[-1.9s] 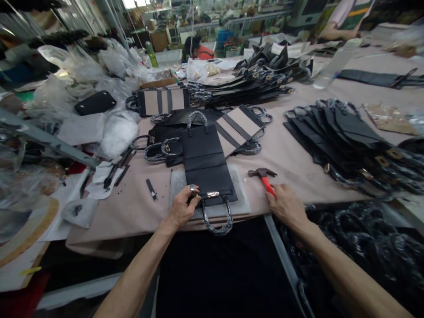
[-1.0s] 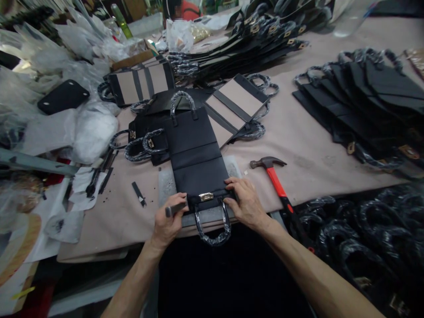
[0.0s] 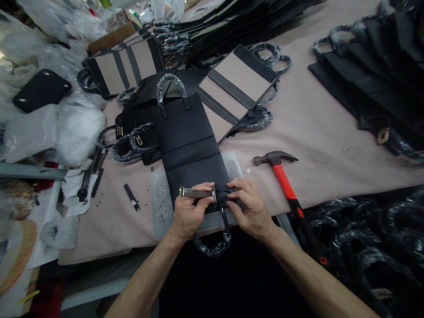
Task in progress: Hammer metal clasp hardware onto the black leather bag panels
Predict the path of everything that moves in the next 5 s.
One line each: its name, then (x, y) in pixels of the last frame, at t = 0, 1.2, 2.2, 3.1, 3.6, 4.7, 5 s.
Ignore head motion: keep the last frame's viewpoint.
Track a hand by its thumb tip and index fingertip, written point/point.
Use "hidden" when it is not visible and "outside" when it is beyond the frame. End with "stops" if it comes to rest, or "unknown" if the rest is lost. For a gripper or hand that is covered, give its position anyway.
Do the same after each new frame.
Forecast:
wide silver two-prong punch: (197, 193) (201, 193) (203, 198) (207, 202) (210, 199) (214, 197) (222, 193)
left hand: (211, 196)/(212, 191) (215, 197)/(216, 193) (217, 200)/(216, 193) (219, 201)/(220, 196) (221, 199)/(222, 195) (222, 199)/(226, 195) (223, 199)/(228, 196)
right hand: (231, 201)/(228, 200) (243, 205)/(233, 208) (244, 204)/(234, 207) (243, 204)/(235, 206) (243, 203)/(234, 205) (245, 201)/(235, 201) (282, 198)/(287, 191)

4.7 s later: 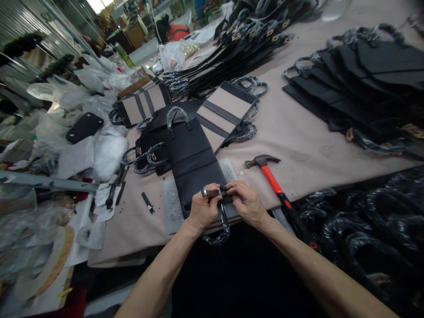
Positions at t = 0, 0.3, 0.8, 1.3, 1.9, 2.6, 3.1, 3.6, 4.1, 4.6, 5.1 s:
claw hammer with red and black handle: (279, 192) (278, 189) (280, 199) (311, 196) (288, 208) (271, 187) stops
wide silver two-prong punch: (212, 193) (219, 190) (220, 187) (218, 187) (220, 193) (217, 190) (217, 200) (154, 186) (124, 207) (126, 214) (126, 214)
left hand: (219, 194)/(221, 191) (220, 195)/(223, 192) (220, 197)/(223, 195) (220, 197)/(223, 196) (220, 197)/(223, 195) (219, 195)/(223, 192) (219, 200)/(224, 197) (163, 185)/(164, 186) (130, 213)/(129, 216) (200, 209)/(194, 208) (186, 210)/(194, 209)
right hand: (238, 196)/(229, 195) (270, 192)/(274, 186) (270, 192)/(274, 197) (279, 214)/(300, 225) (268, 219)/(290, 229) (225, 200)/(217, 186) (225, 198)/(217, 187) (224, 200)/(219, 188) (224, 200)/(218, 188) (216, 197)/(218, 197) (216, 201)/(214, 202)

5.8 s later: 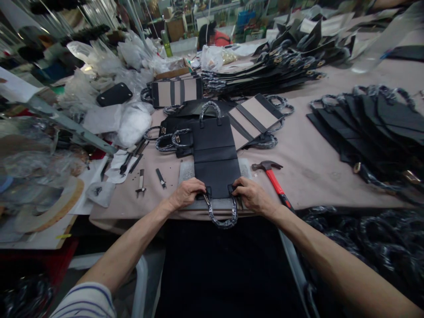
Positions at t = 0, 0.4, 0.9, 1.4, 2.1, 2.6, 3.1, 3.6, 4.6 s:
narrow dark metal punch: (161, 178) (161, 178) (161, 178) (160, 177) (164, 184) (173, 188) (204, 184) stops
left hand: (196, 190)/(207, 195) (194, 194)/(206, 201) (195, 193)/(203, 192) (167, 177)/(159, 182) (167, 184)/(166, 181) (177, 189)/(175, 184) (208, 187)/(209, 183) stops
right hand: (243, 193)/(232, 196) (240, 191)/(232, 195) (238, 190)/(229, 184) (230, 185)/(227, 185) stops

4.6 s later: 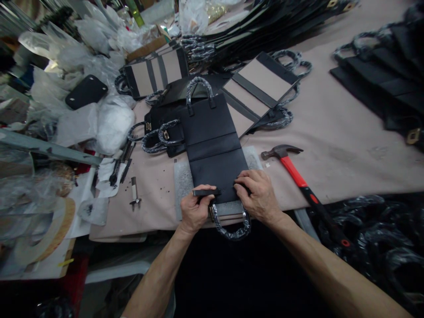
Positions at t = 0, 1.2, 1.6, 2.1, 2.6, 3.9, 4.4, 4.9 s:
claw hammer with red and black handle: (303, 185) (303, 185) (303, 185) (303, 185) (302, 185) (285, 212) (306, 181) (303, 189)
narrow dark metal punch: (206, 193) (206, 189) (210, 184) (214, 186) (213, 184) (215, 192) (215, 193) (216, 189)
left hand: (211, 194)/(210, 189) (210, 192)/(209, 186) (215, 189)/(217, 184) (216, 190)/(219, 185) (217, 190)/(220, 185) (218, 193)/(222, 188) stops
right hand: (237, 185)/(234, 185) (237, 185)/(235, 184) (237, 185)/(235, 184) (239, 186)/(236, 184) (302, 190)/(309, 184) (274, 222)/(292, 228) (293, 184)/(304, 199) (241, 192)/(238, 181)

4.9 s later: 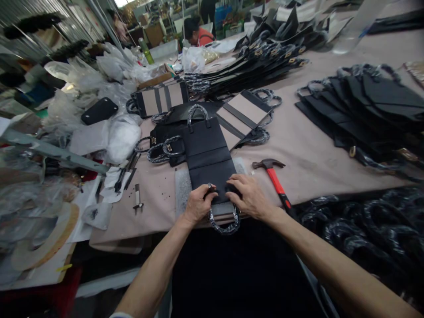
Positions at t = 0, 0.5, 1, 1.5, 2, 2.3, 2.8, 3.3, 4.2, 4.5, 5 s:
claw hammer with red and black handle: (280, 192) (280, 192) (280, 192) (280, 192) (280, 192) (280, 192) (280, 192) (280, 192) (283, 181) (296, 178) (268, 184)
right hand: (232, 192)/(229, 184) (227, 194)/(223, 188) (227, 195)/(223, 188) (227, 194)/(224, 188) (227, 194)/(223, 188) (227, 195)/(223, 188) (227, 195)/(223, 188) (258, 187)/(254, 181) (266, 186)/(275, 195) (263, 190)/(272, 198) (256, 185)/(267, 194)

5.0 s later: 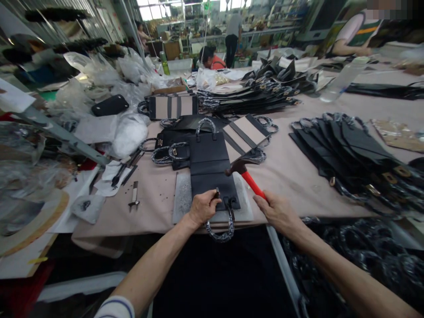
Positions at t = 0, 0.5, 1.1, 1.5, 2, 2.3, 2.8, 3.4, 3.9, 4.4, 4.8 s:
claw hammer with red and black handle: (264, 197) (246, 190) stops
wide silver two-prong punch: (134, 195) (134, 195) (134, 195) (134, 195) (134, 195) (134, 195) (134, 195) (139, 190) (146, 185) (144, 190) hidden
narrow dark metal punch: (217, 194) (217, 192) (210, 191) (204, 193) (196, 189) (165, 186) (163, 192) stops
left hand: (219, 198)/(220, 196) (218, 197)/(219, 195) (212, 195)/(213, 193) (208, 196)/(209, 195) (200, 192)/(199, 191) (172, 187)/(170, 190) (158, 192)/(156, 193) (146, 190)/(140, 194) (154, 186)/(150, 189) (177, 172)/(173, 178) (173, 175)/(169, 178)
right hand: (255, 195)/(263, 205) (234, 190)/(233, 185) (222, 203)/(219, 190) stops

